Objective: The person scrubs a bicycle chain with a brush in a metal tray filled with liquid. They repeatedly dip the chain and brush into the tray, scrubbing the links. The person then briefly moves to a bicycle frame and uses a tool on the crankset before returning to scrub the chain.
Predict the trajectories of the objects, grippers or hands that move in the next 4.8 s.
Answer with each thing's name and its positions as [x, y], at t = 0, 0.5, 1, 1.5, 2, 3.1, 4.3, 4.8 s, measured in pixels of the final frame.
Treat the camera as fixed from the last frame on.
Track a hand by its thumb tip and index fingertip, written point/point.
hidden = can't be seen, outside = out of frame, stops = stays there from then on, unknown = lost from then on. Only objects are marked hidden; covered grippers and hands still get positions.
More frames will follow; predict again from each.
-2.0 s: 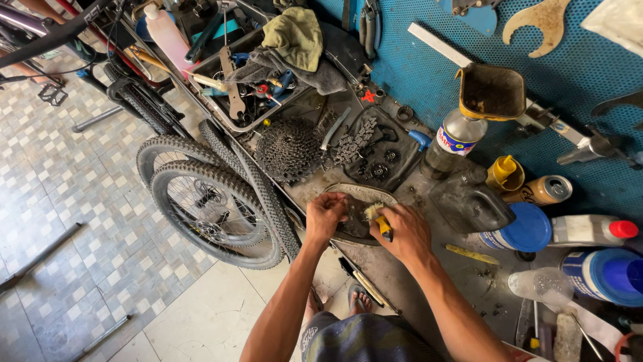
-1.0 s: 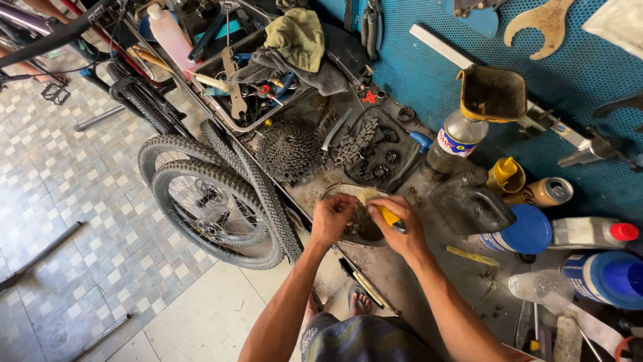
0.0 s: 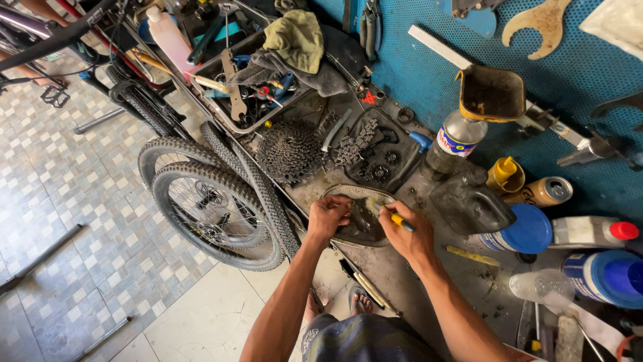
yellow-handled paintbrush: [395, 217] [383, 218] [386, 214] [384, 206] [383, 210] [390, 215] [393, 216] [400, 221]
small metal bicycle part: [348, 207] [345, 200] [346, 198] [362, 203] [362, 205] [348, 202] [350, 194] [352, 200]
left hand: [348, 205]/[348, 202] [346, 200]/[347, 198] [346, 199]/[348, 197] [354, 205]/[355, 201] [356, 204]/[359, 199] [351, 205]/[351, 194] [354, 202]/[352, 184] [350, 196]/[351, 190]
right hand: [385, 213]/[387, 214] [371, 212]/[371, 205] [372, 208]/[371, 203] [370, 210]/[372, 203] [369, 213]/[371, 208] [374, 210]/[371, 201] [379, 212]/[380, 201] [384, 216]/[383, 206]

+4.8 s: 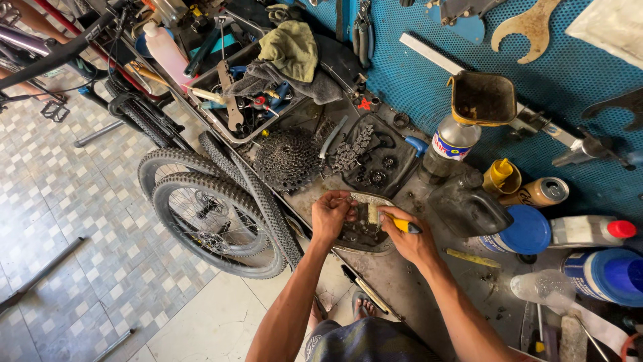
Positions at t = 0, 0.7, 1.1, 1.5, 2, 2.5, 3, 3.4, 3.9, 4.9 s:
yellow-handled paintbrush: [397, 222] [393, 219] [398, 222] [393, 225] [391, 217] [413, 216] [404, 229] [395, 217] [405, 225] [397, 219]
small metal bicycle part: [350, 204] [349, 205] [348, 206] [348, 208] [345, 200] [364, 209] [354, 205] [353, 201] [351, 207] [348, 199]
left hand: [347, 200]/[349, 194] [346, 205]/[349, 194] [346, 204]/[350, 197] [346, 208]/[350, 202] [349, 211]/[346, 195] [359, 216]/[367, 203] [355, 206]/[358, 197] [355, 211]/[357, 192] [346, 206]/[353, 200] [350, 205]/[348, 191]
right hand: [381, 218]/[380, 209] [378, 210]/[376, 209] [384, 217]/[383, 215] [385, 224]/[389, 218] [378, 212]/[378, 207] [404, 211]/[403, 207] [394, 226]/[398, 221] [383, 211]/[384, 205] [393, 223]/[396, 217] [383, 213]/[385, 212]

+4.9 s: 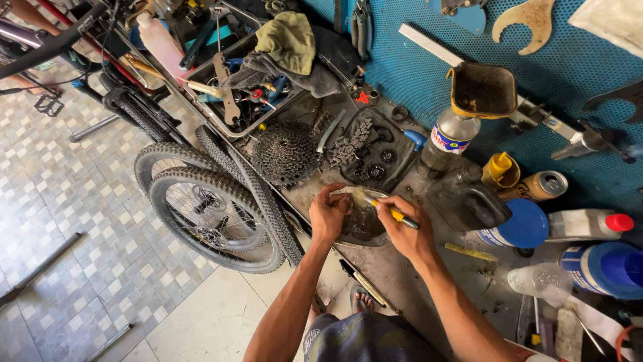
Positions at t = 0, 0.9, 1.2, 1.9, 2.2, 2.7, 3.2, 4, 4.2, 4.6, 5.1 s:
yellow-handled paintbrush: [393, 212] [387, 204] [385, 207] [373, 206] [377, 207] [377, 207] [383, 224] [383, 208] [387, 212] [391, 215] [386, 206]
right hand: [379, 207]/[381, 205] [374, 199]/[372, 197] [366, 202]/[368, 198] [359, 203]/[358, 196] [360, 199]/[362, 196] [363, 201]/[365, 194] [372, 226]/[380, 214] [371, 203]/[371, 199] [372, 205]/[372, 203] [382, 211]/[388, 204] [372, 201]/[371, 196]

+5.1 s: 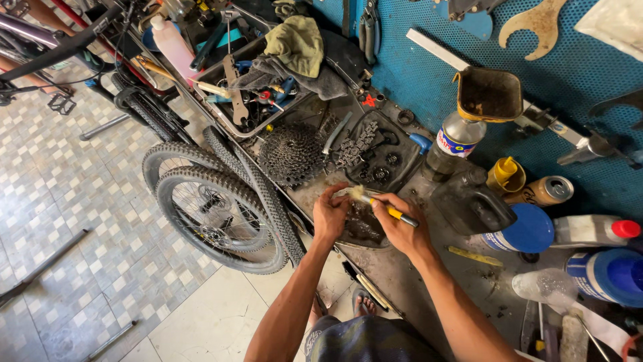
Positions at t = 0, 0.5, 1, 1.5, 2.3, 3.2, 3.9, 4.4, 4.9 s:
yellow-handled paintbrush: [389, 209] [401, 226] [408, 241] [416, 231] [366, 181] [361, 201] [368, 209] [372, 220] [387, 229]
small metal bicycle part: [343, 193] [350, 192] [344, 175] hidden hidden hidden hidden hidden hidden
left hand: [348, 202]/[346, 184] [351, 201]/[355, 193] [355, 187]/[354, 185] [351, 179]/[354, 173] [370, 223]/[361, 193] [349, 238]/[353, 226] [345, 252]/[355, 241] [345, 241]/[345, 240] [341, 218]/[343, 205]
right hand: [375, 203]/[374, 199] [391, 222]/[391, 216] [398, 234]/[399, 229] [405, 224]/[404, 219] [365, 177]/[359, 170] [351, 196]/[354, 191] [357, 203]/[356, 198] [361, 220]/[362, 212] [366, 219]/[366, 215]

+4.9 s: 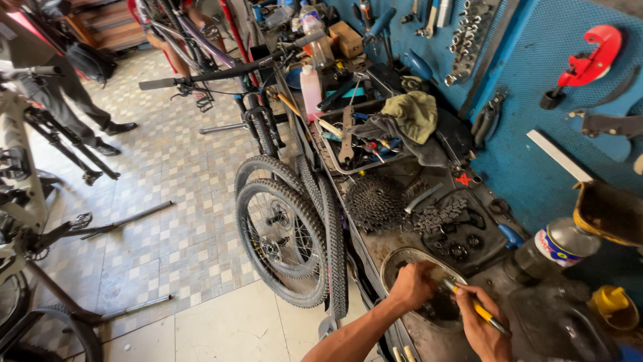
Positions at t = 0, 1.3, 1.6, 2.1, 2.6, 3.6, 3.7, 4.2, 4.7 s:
yellow-handled paintbrush: [479, 309] [477, 314] [474, 318] [475, 315] [471, 313] [478, 313] [481, 314] [468, 316] [468, 308]
small dark greasy bicycle part: [436, 281] [431, 317] [434, 299] [430, 285] [424, 279] [422, 278] [423, 280] [424, 288] [419, 278]
left hand: [430, 280]/[435, 271] [415, 327]/[422, 326] [430, 301]/[439, 301] [434, 288]/[434, 275] [424, 278]/[427, 270] [423, 286]/[427, 267] [421, 287]/[427, 271] [420, 286]/[428, 286] [420, 284]/[424, 267]
right hand: [462, 290]/[459, 288] [465, 304]/[467, 303] [462, 307]/[466, 304] [461, 299]/[460, 297] [459, 299]/[457, 300] [459, 298]/[459, 295] [460, 299]/[461, 296] [457, 307]/[463, 308] [455, 294]/[453, 294]

